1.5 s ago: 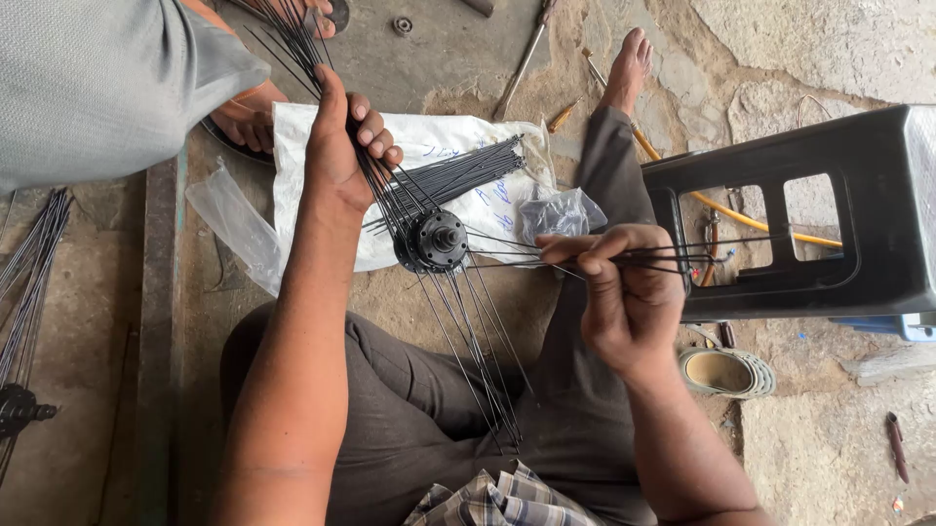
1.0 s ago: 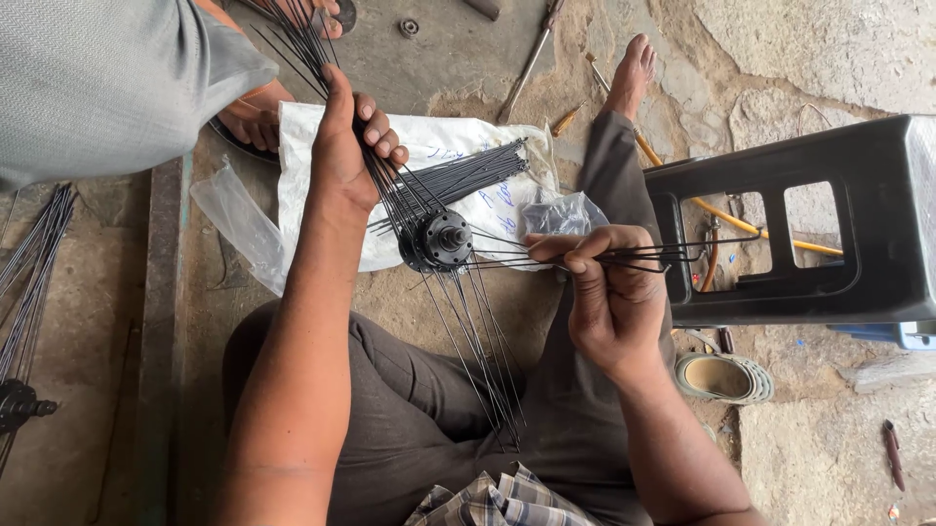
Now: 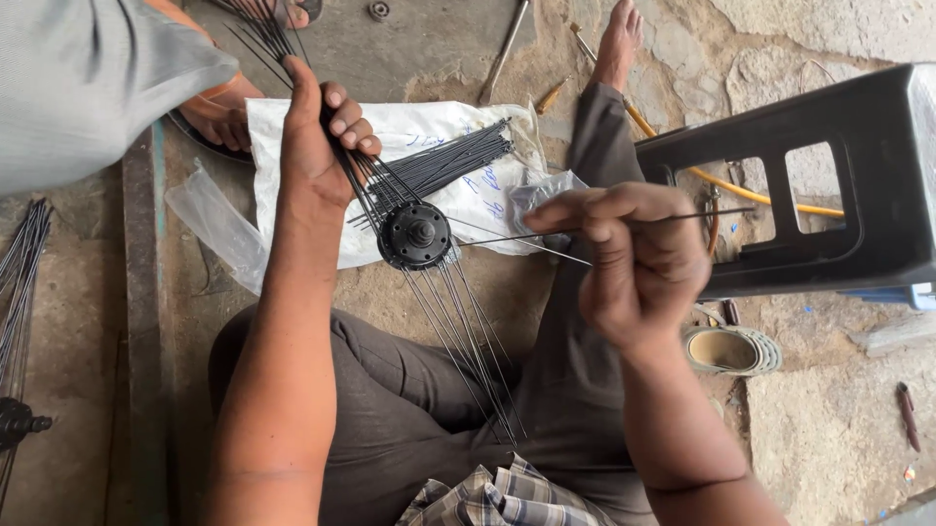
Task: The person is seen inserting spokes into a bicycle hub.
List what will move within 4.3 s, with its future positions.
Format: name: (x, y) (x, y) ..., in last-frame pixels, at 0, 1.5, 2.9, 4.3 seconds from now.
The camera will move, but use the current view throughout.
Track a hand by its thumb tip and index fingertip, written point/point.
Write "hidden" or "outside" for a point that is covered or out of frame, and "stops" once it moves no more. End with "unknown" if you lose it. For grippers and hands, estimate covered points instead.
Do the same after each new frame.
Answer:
black bicycle hub with spokes: (415, 235) (397, 225) (393, 260) (407, 240)
small handful of black spokes: (607, 226) (580, 207) hidden hidden
left hand: (280, 63)/(329, 103) (279, 52)/(318, 89) (290, 44)/(336, 96) (277, 60)/(318, 91)
right hand: (599, 214)/(594, 213) (570, 191)/(571, 189) (467, 158)/(470, 172) (578, 293)/(599, 282)

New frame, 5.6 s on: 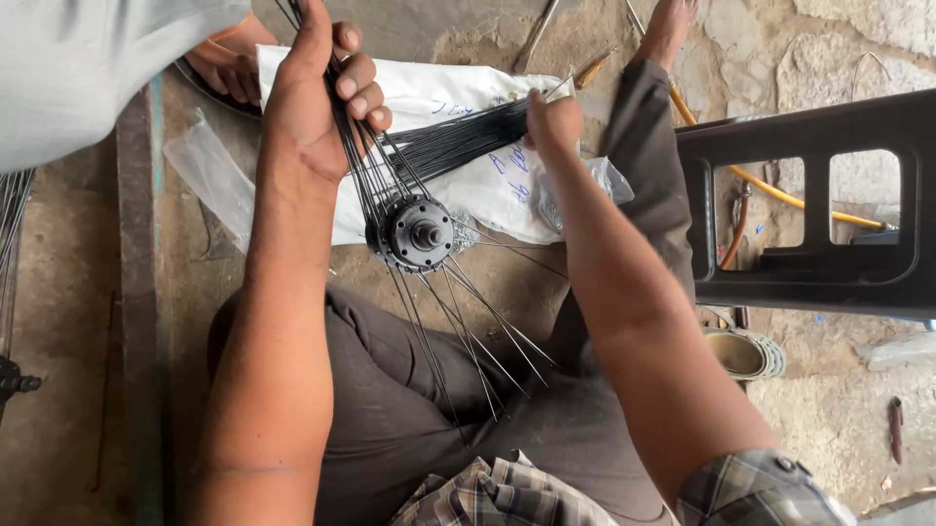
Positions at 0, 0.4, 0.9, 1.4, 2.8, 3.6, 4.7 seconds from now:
black bicycle hub with spokes: (414, 232) (411, 228) (410, 217) (414, 216) (414, 262) (407, 253) (414, 249)
single black spoke: hidden (542, 92) (650, 270) (597, 256) hidden hidden hidden
left hand: (300, 1)/(346, 48) (289, 3)/(334, 46) (284, 7)/(330, 50) (283, 8)/(328, 44) (323, 25)/(367, 74) (319, 19)/(364, 69) (325, 18)/(369, 65)
right hand: (532, 91)/(539, 121) (561, 68)/(559, 76) (591, 263)/(582, 253) (515, 247)/(506, 238) (520, 127)/(526, 152) (417, 334)/(386, 238) (492, 137)/(492, 159)

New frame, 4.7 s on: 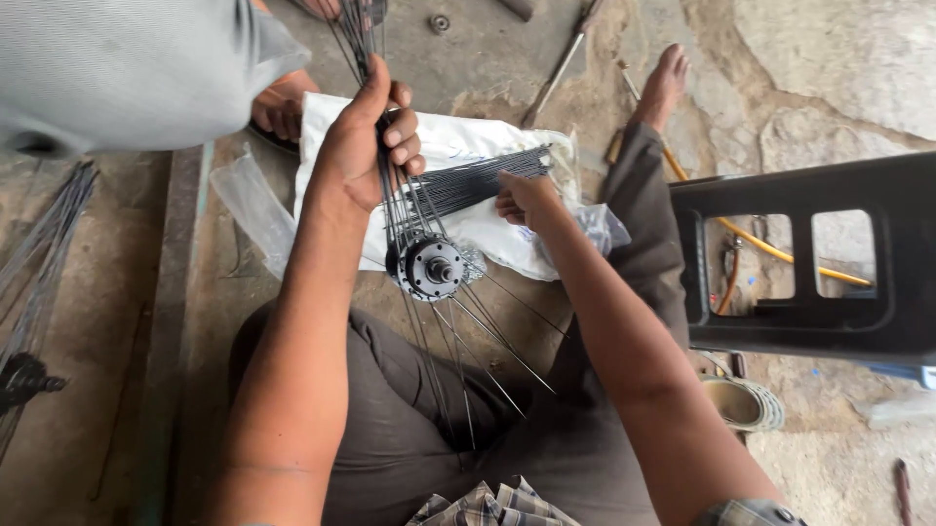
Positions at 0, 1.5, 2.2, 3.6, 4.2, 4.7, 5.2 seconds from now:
black bicycle hub with spokes: (429, 267) (437, 248) (453, 239) (449, 240) (420, 252) (474, 214) (509, 188)
single black spoke: hidden (619, 352) (588, 381) hidden hidden hidden hidden
left hand: (365, 62)/(399, 103) (354, 55)/(388, 93) (349, 52)/(388, 89) (344, 59)/(381, 94) (334, 37)/(378, 77) outside outside
right hand: (498, 172)/(497, 192) (875, 367)/(820, 350) (590, 381)/(604, 374) (621, 255)/(613, 253) (510, 188)/(503, 199) (514, 138)/(459, 160) (547, 233)/(457, 283)

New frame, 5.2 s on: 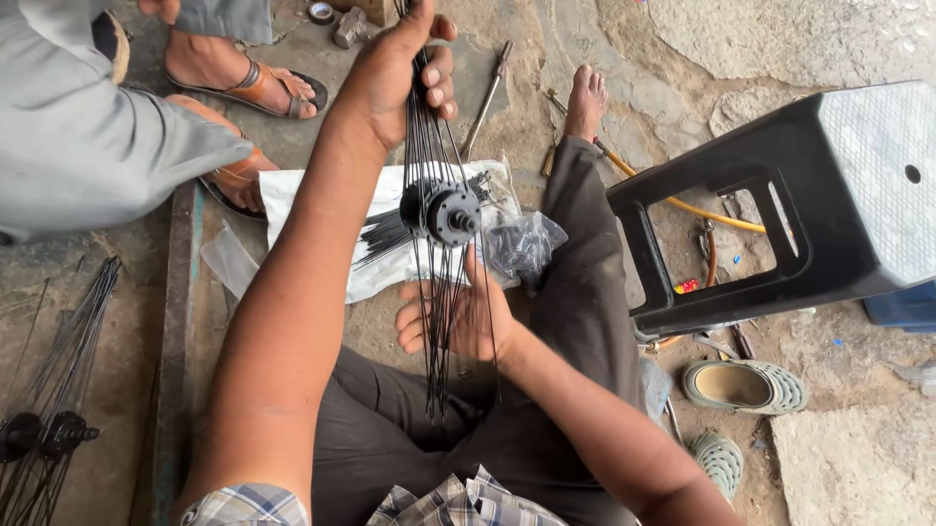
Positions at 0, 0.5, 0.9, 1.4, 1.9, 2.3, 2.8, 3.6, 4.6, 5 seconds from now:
black bicycle hub with spokes: (442, 212) (459, 250) (478, 325) (272, 403) outside (8, 519) (109, 440) stops
crumpled clear plastic bag: (522, 245) (522, 245) (522, 245) (522, 245) (522, 245) (522, 245) (522, 245) (522, 245) (465, 287) (441, 274)
left hand: outside/(446, 40) (402, 102)/(407, 128) (367, 220)/(377, 235) (82, 384)/(112, 393) outside outside outside (349, 282)/(350, 277) (443, 254)/(455, 258) (440, 265)/(441, 255)
right hand: (477, 243)/(403, 297) (515, 329)/(497, 347) (547, 416)/(536, 418) (407, 378)/(371, 343) (115, 398)/(80, 416) (80, 363)/(50, 376) (131, 321)/(80, 306) (530, 225)/(531, 217) (448, 273)/(462, 232) (446, 281)/(453, 263)

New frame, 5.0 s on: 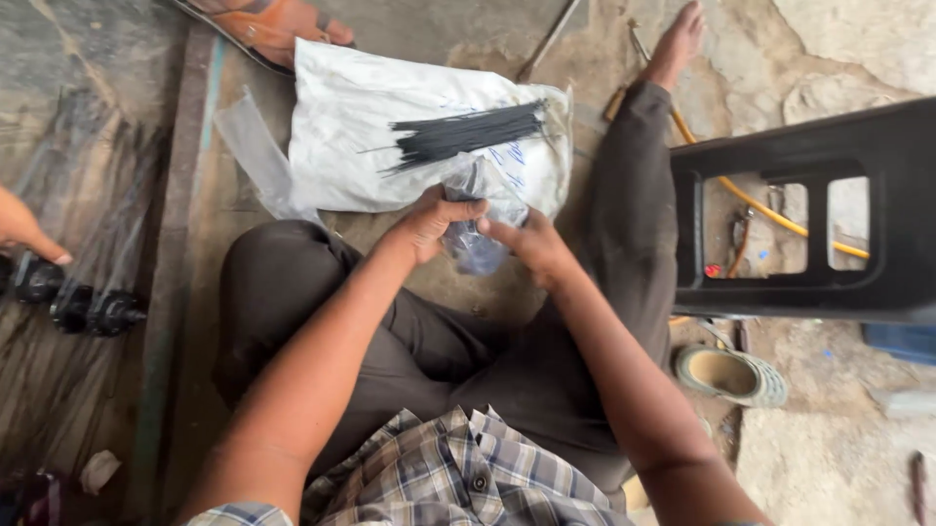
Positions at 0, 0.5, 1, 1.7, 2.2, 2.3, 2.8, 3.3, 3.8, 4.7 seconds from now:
crumpled clear plastic bag: (481, 215) (474, 246) (469, 252) (467, 253) (452, 250) (453, 248) (450, 259) (444, 364) (488, 248) (560, 283)
bare black bicycle hub: hidden hidden hidden hidden hidden hidden hidden (419, 217) (429, 242) (453, 211)
left hand: (484, 206)/(486, 194) (479, 206)/(455, 201) (475, 215)/(468, 211) (459, 220)/(450, 208) (438, 216)/(426, 214) (438, 210)/(426, 211) (445, 216)/(432, 202) (430, 178)/(429, 176) (431, 176)/(422, 192) (440, 196)/(434, 198)
right hand: (486, 224)/(496, 205) (471, 243)/(483, 239) (472, 257)/(487, 258) (467, 259)/(473, 264) (458, 296)/(465, 288) (459, 307)/(461, 297) (467, 304)/(471, 291) (505, 327)/(495, 322) (489, 214)/(503, 235) (584, 239)/(580, 234)

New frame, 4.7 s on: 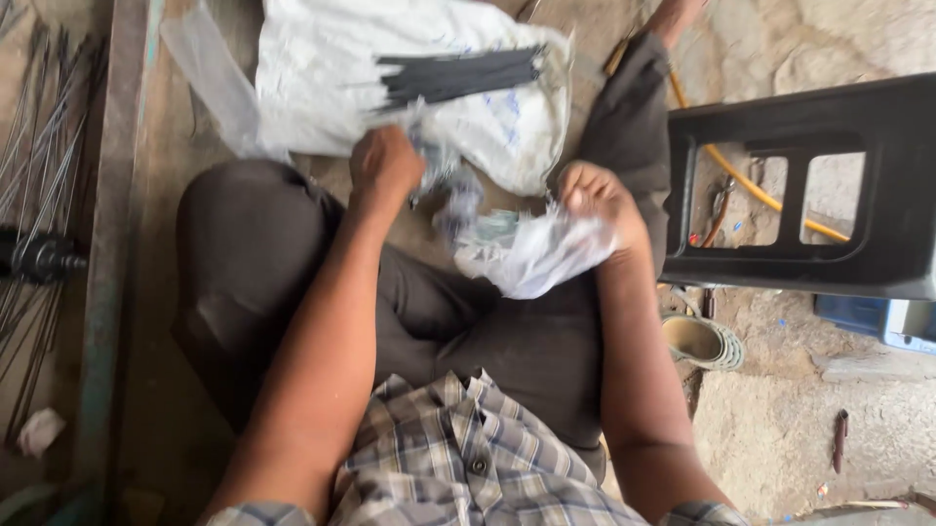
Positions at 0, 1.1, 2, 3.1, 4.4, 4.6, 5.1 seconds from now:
crumpled clear plastic bag: (538, 251) (643, 231) hidden hidden hidden hidden hidden
bare black bicycle hub: (421, 172) (369, 180) stops
small plastic packet of dark parts: (459, 207) (442, 217) stops
large bundle of black spokes: (459, 76) (459, 76) (459, 76) (459, 76) (438, 109) (438, 108) (459, 123)
white woven sack: (412, 85) (412, 85) (412, 85) (412, 85) (389, 114) (390, 115) (427, 111)
left hand: (409, 156)/(403, 158) (483, 173)/(485, 172) (415, 200)/(414, 180) (435, 113)/(439, 118) (421, 111)/(423, 116) (427, 115)/(428, 120) (428, 129)/(437, 132)
right hand: (566, 207)/(562, 202) (678, 220)/(676, 209) (530, 180)/(519, 163) (463, 184)/(474, 142) (448, 183)/(454, 169) (455, 177)/(453, 169) (468, 190)/(465, 189)

